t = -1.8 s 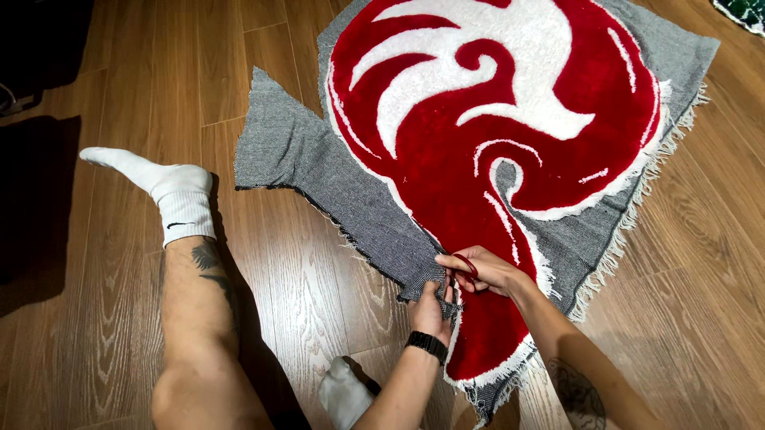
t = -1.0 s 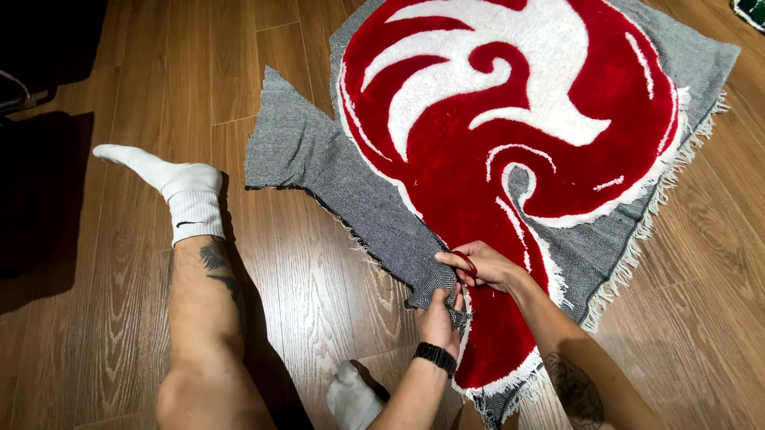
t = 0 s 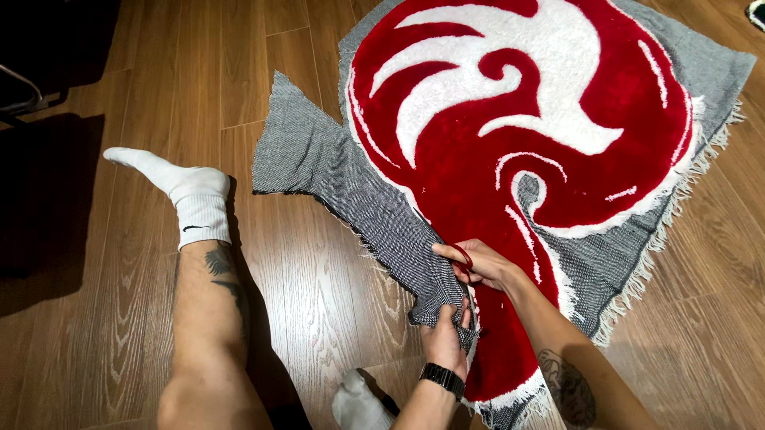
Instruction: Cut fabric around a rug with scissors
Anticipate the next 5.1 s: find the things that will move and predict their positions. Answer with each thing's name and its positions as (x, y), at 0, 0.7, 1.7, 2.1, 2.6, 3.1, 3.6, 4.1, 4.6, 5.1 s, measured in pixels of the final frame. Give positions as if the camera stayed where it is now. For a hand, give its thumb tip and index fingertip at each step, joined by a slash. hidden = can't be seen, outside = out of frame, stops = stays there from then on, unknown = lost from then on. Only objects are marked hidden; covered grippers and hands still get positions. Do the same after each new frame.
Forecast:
red-handled scissors: (463, 263) (458, 262) (500, 285) (530, 303) (508, 315) (486, 306) (474, 301) (469, 297) (463, 292) (454, 289)
red and white tufted rug on gray backing: (512, 150) (512, 150) (512, 155) (489, 171) stops
gray fabric offcut: (351, 196) (351, 196) (357, 211) (343, 263) (340, 255) (342, 259) stops
left hand: (457, 309)/(443, 302) (450, 310)/(438, 306) (422, 292)/(401, 239) (452, 334)/(415, 284) (438, 295)/(432, 288) (431, 294)/(431, 291) (437, 296)/(438, 292) stops
right hand: (432, 250)/(455, 265) (431, 248)/(448, 264) (488, 305)/(508, 282) (521, 326)/(535, 299) (500, 329)/(512, 337) (478, 306)/(488, 324) (457, 296)/(465, 313) (451, 297)/(465, 308) (442, 290)/(457, 303) (434, 282)/(447, 298)

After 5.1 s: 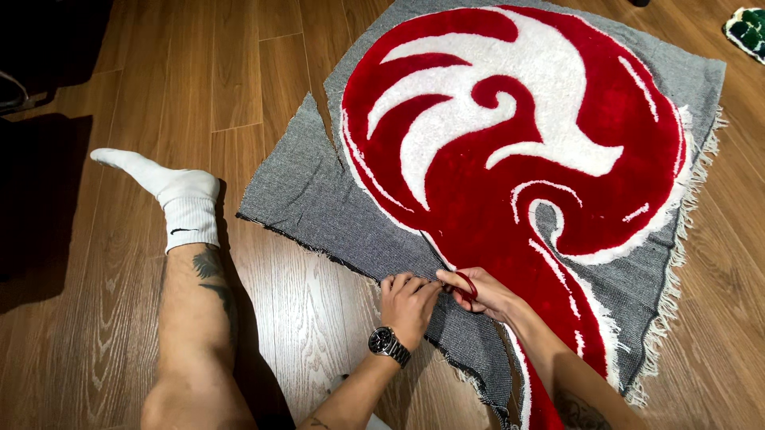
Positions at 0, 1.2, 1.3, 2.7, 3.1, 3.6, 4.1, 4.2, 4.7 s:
red-handled scissors: (455, 282) (453, 259) (453, 257) (449, 247) (442, 247) (435, 245) (426, 241) (429, 243) (504, 269)
gray fabric offcut: (355, 239) (355, 239) (356, 238) (360, 242) (361, 243) (361, 243) (361, 242) (360, 242) (372, 245)
left hand: (439, 289)/(440, 287) (421, 266)/(419, 265) (422, 268)/(420, 267) (430, 275)/(428, 277) (432, 276)/(428, 278) (433, 277)/(428, 279) (433, 278)/(428, 280) (429, 278)/(425, 280) (376, 258)/(356, 224)
right hand: (438, 272)/(447, 290) (444, 255)/(453, 276) (445, 254)/(454, 273) (435, 246)/(447, 261) (427, 246)/(439, 259) (416, 243)/(429, 255) (403, 236)/(426, 252) (408, 235)/(430, 253) (490, 293)/(501, 278)

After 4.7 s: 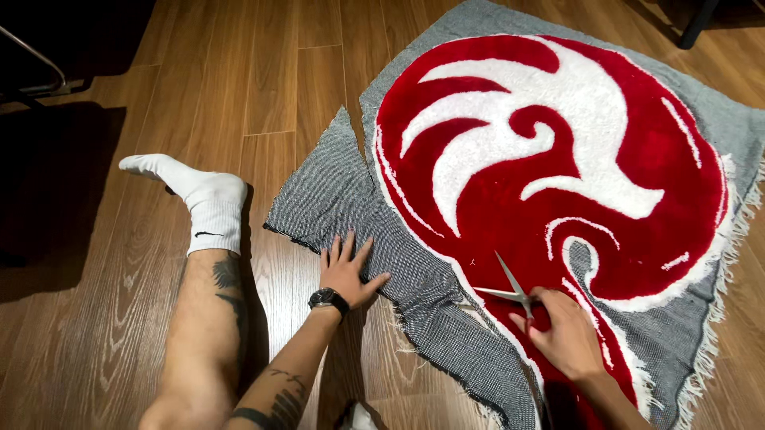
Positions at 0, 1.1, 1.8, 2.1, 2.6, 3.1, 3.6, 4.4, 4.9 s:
red-handled scissors: (524, 299) (491, 300) (445, 283) (443, 279) (441, 277) (437, 271) (429, 261) (421, 247) (418, 242)
gray fabric offcut: (388, 260) (374, 244) (369, 247) stops
left hand: (392, 274)/(374, 236) (419, 268)/(406, 255) (416, 268)/(412, 267) (416, 268)/(413, 267) (413, 270)/(411, 271) (415, 274)/(412, 274) (416, 275)/(409, 279) stops
right hand: (507, 323)/(519, 307) (484, 316)/(490, 318) (432, 271)/(436, 297) (429, 266)/(431, 290) (424, 266)/(431, 286) (418, 260)/(428, 278) (407, 253)/(422, 270) (398, 237)/(421, 257) (394, 231)/(416, 253)

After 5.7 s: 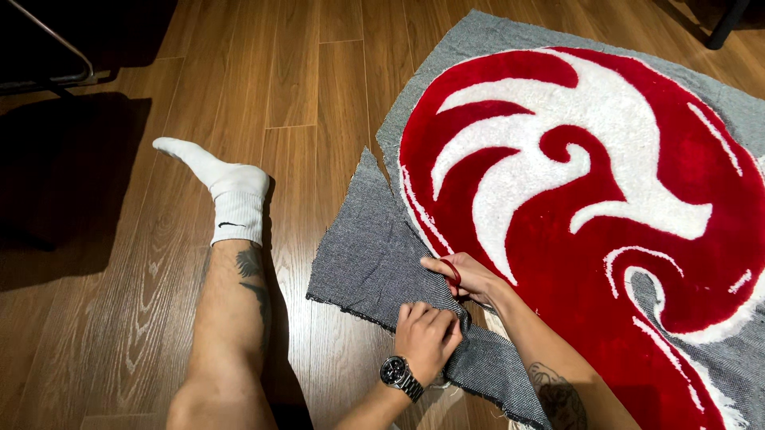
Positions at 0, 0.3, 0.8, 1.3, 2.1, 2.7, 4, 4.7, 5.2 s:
red-handled scissors: (446, 270) (444, 265) (445, 272) (485, 301) (571, 261) (623, 302) outside outside outside
red and white tufted rug on gray backing: (596, 236) (596, 236) (596, 236) (596, 236) (596, 236) (596, 236) (615, 237) (603, 245) (590, 240)
gray fabric offcut: (400, 291) (403, 292) (407, 296) (386, 304) (506, 276) (527, 314) outside outside outside
left hand: (460, 323)/(451, 324) (463, 328)/(455, 330) (446, 329)/(442, 337) (387, 280)/(359, 263) (478, 260)/(458, 235) (554, 300)/(553, 291) (525, 308)/(520, 264) (508, 328)/(491, 282) (513, 321)/(485, 257)
right hand: (419, 260)/(447, 272) (417, 253)/(443, 269) (420, 257)/(445, 274) (466, 314)/(478, 310) (506, 279)/(528, 253) (553, 319)/(578, 306) outside outside outside

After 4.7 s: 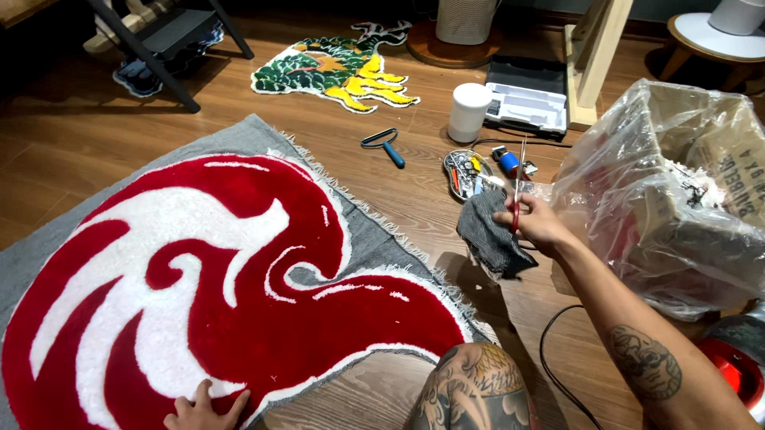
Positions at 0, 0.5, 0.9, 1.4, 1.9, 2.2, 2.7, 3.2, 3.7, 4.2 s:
red-handled scissors: (518, 201) (475, 224) (421, 226) (397, 212) (363, 271) (328, 286) (252, 317) (244, 378) (320, 353) (336, 408)
red and white tufted rug on gray backing: (227, 281) (210, 292) (172, 298) (161, 302) (146, 299) (144, 310) (146, 315) (141, 317) (140, 329) (145, 332)
gray fabric offcut: (493, 234) (471, 257) (426, 261) (382, 221) stops
left hand: (252, 392)/(211, 384) (238, 391)/(179, 382) (168, 395)/(131, 377) (329, 356)/(284, 327) (258, 372)/(220, 335) (277, 418)/(245, 363) (188, 377)/(162, 365) (200, 386)/(165, 377) (301, 409)/(269, 381) outside/(318, 405)
right hand: (496, 215)/(507, 208) (460, 245)/(467, 234) (410, 245)/(417, 235) (385, 227)/(394, 222) (353, 289)/(362, 279) (325, 308)/(328, 292) (269, 339)/(260, 319) (262, 394)/(249, 376) (310, 368)/(320, 366) (322, 424)/(332, 415)

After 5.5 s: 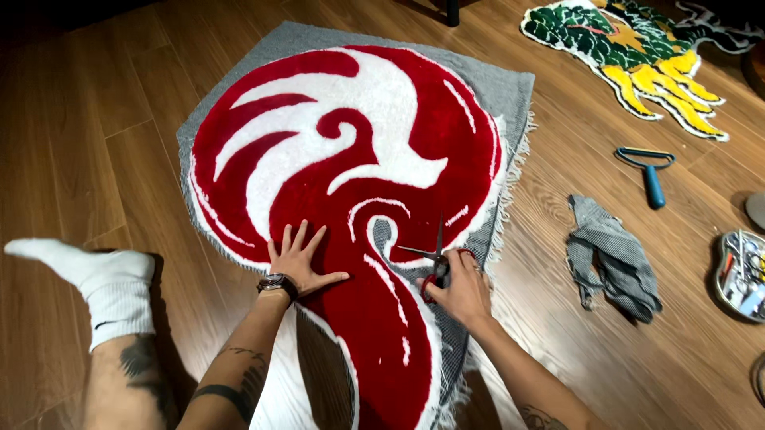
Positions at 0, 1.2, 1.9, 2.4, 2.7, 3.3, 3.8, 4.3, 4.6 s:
red-handled scissors: (439, 258) (393, 209) (447, 300) (470, 341) (475, 396) outside outside outside outside
red and white tufted rug on gray backing: (350, 197) (308, 179) (315, 193) (318, 203) (319, 207) (312, 211) (306, 211) stops
left hand: (349, 279)/(326, 228) (331, 241)/(293, 212) (438, 362)/(425, 322) (416, 383)/(391, 391) (429, 379)/(401, 380) (426, 379)/(424, 362) (421, 382)/(409, 371) (423, 383)/(407, 376) (424, 388)/(399, 374)
right hand: (426, 287)/(442, 260) (383, 237)/(396, 212) (448, 323)/(449, 297) (461, 367)/(466, 336) (457, 388)/(459, 383) outside outside outside outside

